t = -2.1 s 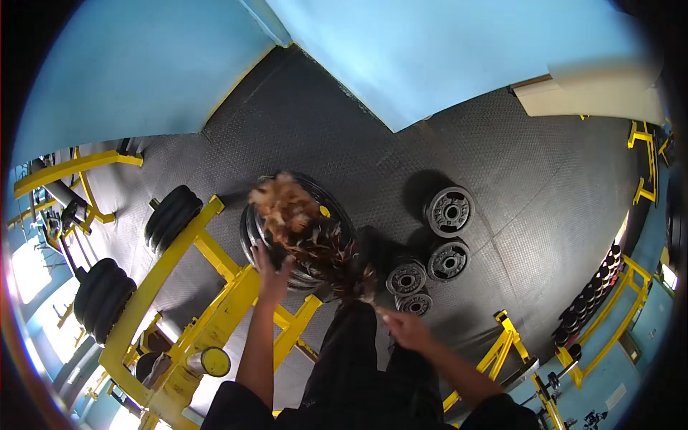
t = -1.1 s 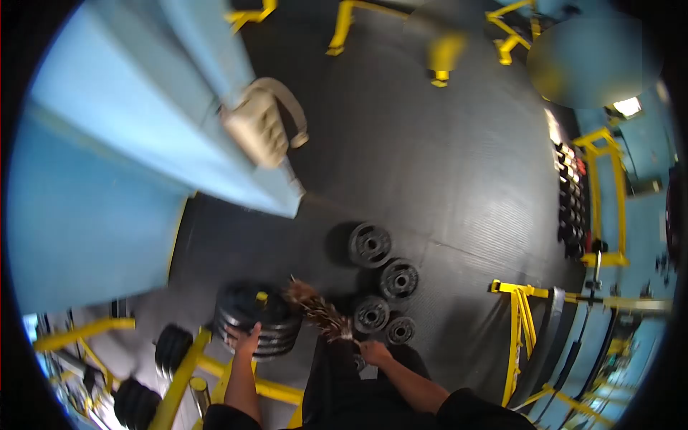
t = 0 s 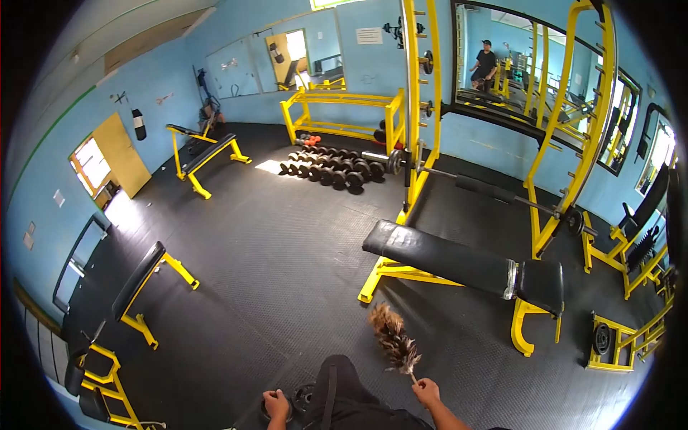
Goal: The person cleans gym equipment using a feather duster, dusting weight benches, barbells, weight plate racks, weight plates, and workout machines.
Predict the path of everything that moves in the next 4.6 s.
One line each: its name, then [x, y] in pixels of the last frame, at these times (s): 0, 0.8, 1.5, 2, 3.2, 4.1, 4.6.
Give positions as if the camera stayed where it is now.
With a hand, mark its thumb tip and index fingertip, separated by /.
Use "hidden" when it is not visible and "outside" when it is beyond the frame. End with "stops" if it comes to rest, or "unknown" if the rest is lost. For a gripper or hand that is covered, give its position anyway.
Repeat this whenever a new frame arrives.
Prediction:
brown feather duster: [396, 342] [378, 235] [410, 232] [396, 234] [520, 277] [564, 276] [563, 307]
left hand: [278, 391]/[273, 394] [307, 295]/[305, 296] [364, 240]/[360, 239] [364, 235]/[362, 234] [450, 263]/[449, 259] [514, 262]/[512, 261] [562, 283]/[564, 278]
right hand: [412, 388]/[417, 387] [393, 274]/[394, 282] [409, 260]/[409, 265] [400, 262]/[401, 266] [502, 313]/[500, 316] [555, 303]/[553, 306] [562, 332]/[559, 335]

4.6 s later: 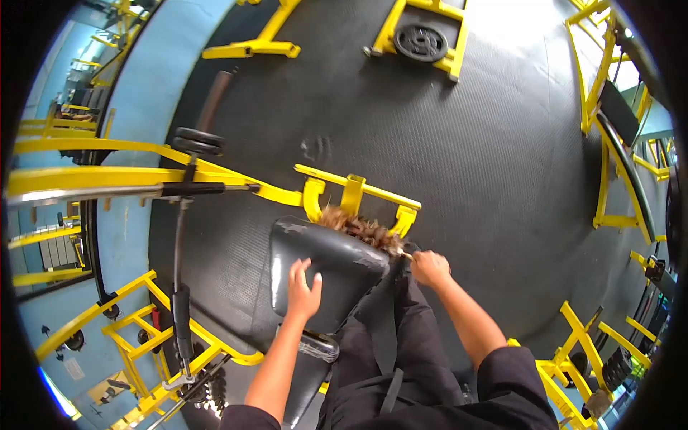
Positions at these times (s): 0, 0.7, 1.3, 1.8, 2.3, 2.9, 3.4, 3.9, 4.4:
brown feather duster: [363, 230] [431, 197] [395, 201] [177, 142] [210, 174] [209, 121] [210, 288] [180, 332] [186, 371]
left hand: [319, 278]/[307, 261] [342, 236]/[341, 230] [338, 239]/[323, 225] [253, 311]/[243, 301] [220, 295]/[216, 286] [235, 307]/[228, 299] [239, 339]/[233, 333] [256, 394]/[250, 388] [256, 420]/[253, 416]
right hand: [415, 263]/[417, 263] [447, 249]/[447, 251] [426, 261]/[425, 261] [229, 164]/[236, 163] [262, 193]/[271, 193] [260, 158]/[262, 148] [270, 284]/[262, 276] [210, 320]/[209, 317] [206, 373]/[204, 365]

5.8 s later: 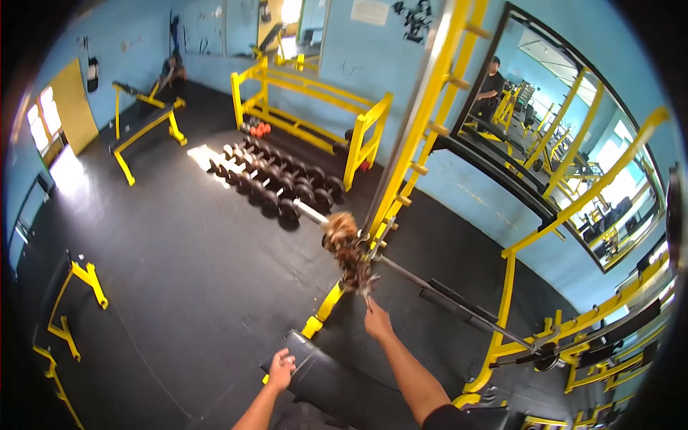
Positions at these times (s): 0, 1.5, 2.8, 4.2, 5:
brown feather duster: [351, 256] [381, 358] outside hidden hidden
left hand: [289, 360]/[287, 352] [300, 353]/[299, 360] outside unknown
right hand: [368, 312]/[368, 299] [375, 410]/[379, 404] outside unknown

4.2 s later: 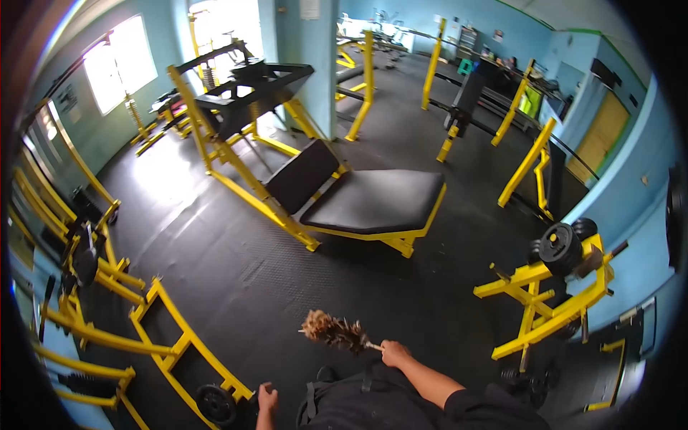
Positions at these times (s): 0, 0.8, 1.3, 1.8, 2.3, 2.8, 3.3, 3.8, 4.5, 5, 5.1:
brown feather duster: [338, 332] [408, 185] [399, 176] [377, 172] [342, 180] [311, 212] [311, 164] [303, 205] [272, 181] [297, 195] [277, 175]
left hand: [274, 390]/[267, 382] [358, 228]/[352, 224] [357, 224]/[351, 223] [338, 218]/[329, 219] [326, 220]/[322, 223] [306, 205]/[294, 209] [289, 199]/[281, 205] [289, 220]/[284, 225] [269, 196]/[267, 192] [274, 179]/[273, 170] [279, 167]/[278, 176]
right hand: [384, 352]/[382, 348] [438, 210]/[437, 210] [420, 197]/[418, 195] [385, 191]/[386, 193] [361, 188]/[361, 187] [332, 212]/[335, 215] [323, 177]/[325, 181] [321, 212]/[324, 218] [273, 207]/[272, 209] [270, 203]/[268, 206] [266, 196]/[266, 198]

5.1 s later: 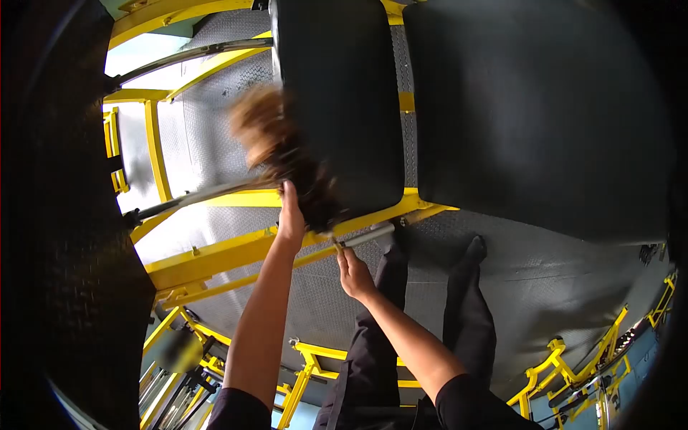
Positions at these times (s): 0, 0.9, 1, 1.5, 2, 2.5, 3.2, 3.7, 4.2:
brown feather duster: [290, 167] [276, 101] [269, 130] [275, 206] [181, 308] hidden hidden hidden hidden
left hand: [288, 180]/[300, 177] [290, 180]/[288, 170] [278, 202]/[286, 192] [212, 342]/[195, 326] unknown
right hand: [341, 256]/[341, 254] [331, 192]/[338, 198] [325, 225]/[332, 230] [352, 340]/[352, 335] outside/[416, 427] unknown

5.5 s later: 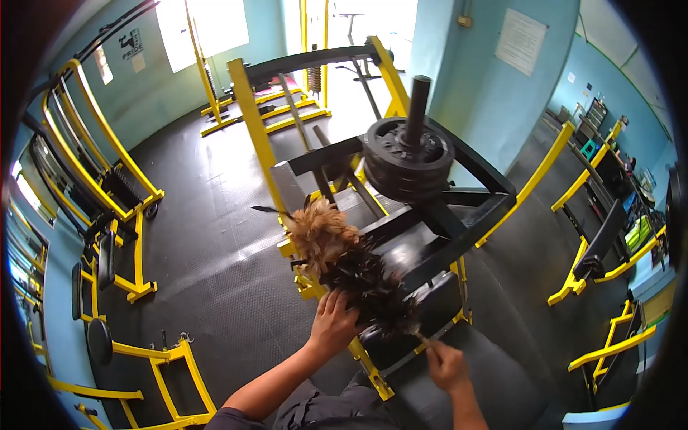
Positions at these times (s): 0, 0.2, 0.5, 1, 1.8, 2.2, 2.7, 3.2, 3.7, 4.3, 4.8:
brown feather duster: [355, 271] [332, 225] [313, 165] [426, 206] [404, 63] [372, 99] [428, 207] [439, 136] [355, 124] [222, 195] [236, 197]
left hand: [361, 321]/[358, 306] [350, 320]/[345, 300] [315, 305]/[324, 280] [298, 275]/[306, 252] [340, 192]/[347, 164] [340, 172]/[359, 145] [340, 161]/[359, 130] [340, 162]/[360, 131] [295, 198]/[305, 184] [208, 225]/[207, 225] [168, 261]/[168, 267]
right hand: [429, 352]/[430, 346] [405, 302]/[404, 297] [349, 238]/[354, 239] [406, 324]/[413, 320] [466, 84]/[473, 91] [393, 135]/[399, 141] [376, 292]/[380, 299] [421, 217]/[425, 227] [303, 217]/[308, 218] [238, 235]/[245, 234] [233, 224]/[238, 229]

